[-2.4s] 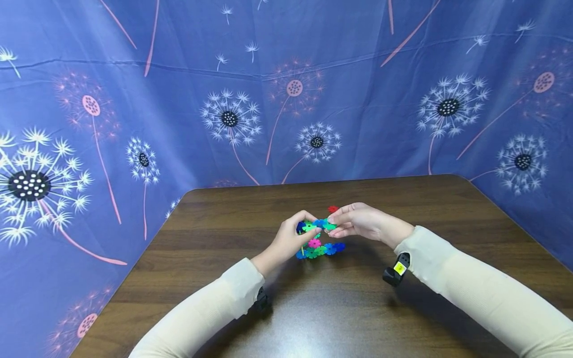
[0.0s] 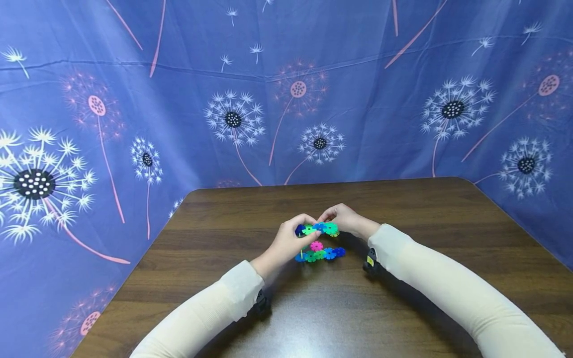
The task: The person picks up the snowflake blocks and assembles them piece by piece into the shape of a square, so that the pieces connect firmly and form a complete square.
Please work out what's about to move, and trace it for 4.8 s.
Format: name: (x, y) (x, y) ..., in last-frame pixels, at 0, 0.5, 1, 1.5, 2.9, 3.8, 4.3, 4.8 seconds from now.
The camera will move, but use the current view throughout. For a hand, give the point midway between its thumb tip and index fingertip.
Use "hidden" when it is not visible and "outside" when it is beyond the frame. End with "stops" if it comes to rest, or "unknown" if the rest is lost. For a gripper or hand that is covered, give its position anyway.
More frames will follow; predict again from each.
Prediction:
multicolored snowflake block assembly: (316, 245) (315, 244) (316, 243) (317, 243) (321, 239) (331, 254) stops
mint green snowflake block: (330, 229) (329, 226) (330, 225) (330, 226) (319, 219) (312, 240) stops
green snowflake block: hidden (339, 220) (340, 221) (338, 222) (328, 217) (313, 232) stops
left hand: (326, 231) (324, 230) (325, 229) (325, 230) (333, 221) (321, 235) stops
right hand: (325, 228) (342, 224) (345, 225) (342, 225) (347, 207) (335, 230) (337, 234) (332, 227)

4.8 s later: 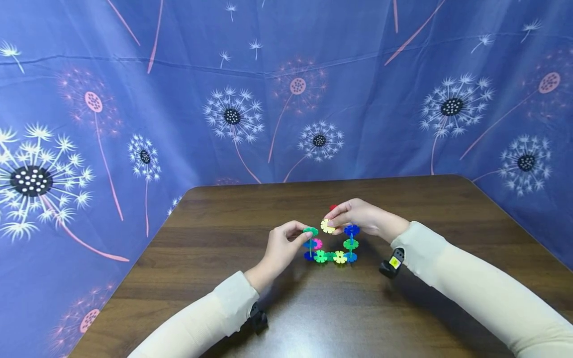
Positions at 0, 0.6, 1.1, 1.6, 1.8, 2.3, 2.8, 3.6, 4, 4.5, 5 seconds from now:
red snowflake block: (333, 208) (333, 208) (333, 208) (333, 208) (333, 208) (336, 208) (335, 208) (338, 210) (339, 222) (335, 228) (332, 229)
right hand: (332, 225) (326, 231) (325, 231) (348, 198) (350, 197) (341, 202) (340, 210) (342, 215) (341, 226) (338, 233) (335, 234)

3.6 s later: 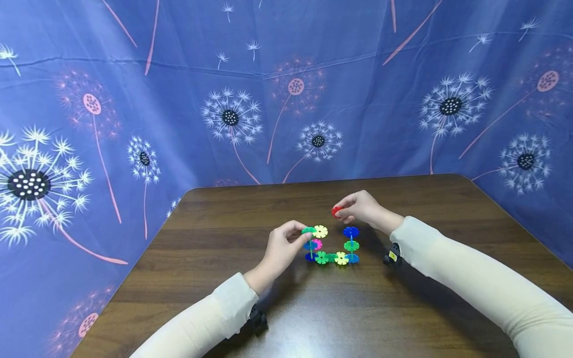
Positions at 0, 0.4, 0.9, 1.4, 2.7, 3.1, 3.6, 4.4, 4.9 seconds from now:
red snowflake block: (337, 211) (336, 223) (332, 229) (330, 230) stops
pink snowflake block: (317, 244) (317, 244) (317, 244) (317, 244) (317, 244) (315, 243) (316, 243) (339, 225) (339, 230)
right hand: (341, 215) (339, 227) (336, 234) (333, 234) (322, 239) (321, 245) (325, 245) (345, 225) (343, 228)

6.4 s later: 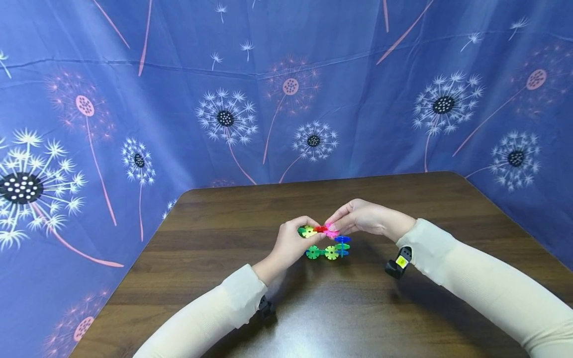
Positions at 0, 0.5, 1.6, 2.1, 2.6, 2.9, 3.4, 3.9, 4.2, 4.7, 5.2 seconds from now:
multicolored snowflake block assembly: (322, 245) (322, 244) (318, 240) (319, 241) (318, 239) (318, 240) (317, 239) (318, 240) (317, 239) (318, 231) (322, 230)
mint green snowflake block: hidden hidden hidden hidden hidden (298, 234) (297, 234) (298, 235) (298, 234) (300, 222) (305, 222)
green snowflake block: (302, 230) (299, 229) (295, 227) (300, 228) (296, 226) (296, 227) (296, 227) (296, 227) (297, 226) (298, 213) (304, 215)
yellow snowflake block: (309, 232) (306, 230) (302, 228) (307, 229) (305, 225) (307, 229) (307, 227) (307, 227) (308, 226) (307, 211) (312, 214)
red snowflake block: (321, 229) (317, 227) (314, 226) (318, 227) (317, 226) (318, 227) (316, 226) (318, 226) (317, 225) (317, 210) (321, 213)
pink snowflake block: (331, 231) (329, 229) (325, 225) (328, 228) (327, 227) (329, 226) (327, 226) (327, 227) (328, 226) (326, 209) (329, 212)
left hand: (329, 233) (326, 232) (322, 229) (326, 231) (318, 221) (305, 223) (299, 232) (300, 233) (301, 234) (302, 222) (307, 222)
right hand: (333, 229) (342, 217) (347, 226) (345, 226) (344, 225) (345, 225) (345, 227) (347, 237) (346, 239) (345, 226) (346, 225)

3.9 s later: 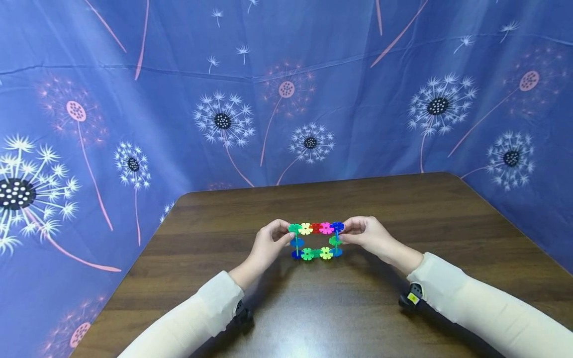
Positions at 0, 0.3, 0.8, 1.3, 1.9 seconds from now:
multicolored snowflake block assembly: (316, 242) (316, 241) (317, 233) (321, 232) (321, 230)
mint green snowflake block: (296, 237) (296, 236) (298, 224) (303, 224) (304, 224)
green snowflake block: (295, 229) (295, 228) (296, 215) (302, 217) (303, 218)
yellow snowflake block: (305, 229) (306, 228) (305, 213) (310, 216) (311, 217)
red snowflake block: (316, 228) (316, 227) (315, 212) (319, 215) (319, 217)
pink snowflake block: (326, 229) (326, 227) (325, 211) (327, 214) (327, 215)
left hand: (299, 235) (299, 236) (300, 224) (305, 224) (306, 226)
right hand: (345, 238) (345, 240) (343, 227) stops

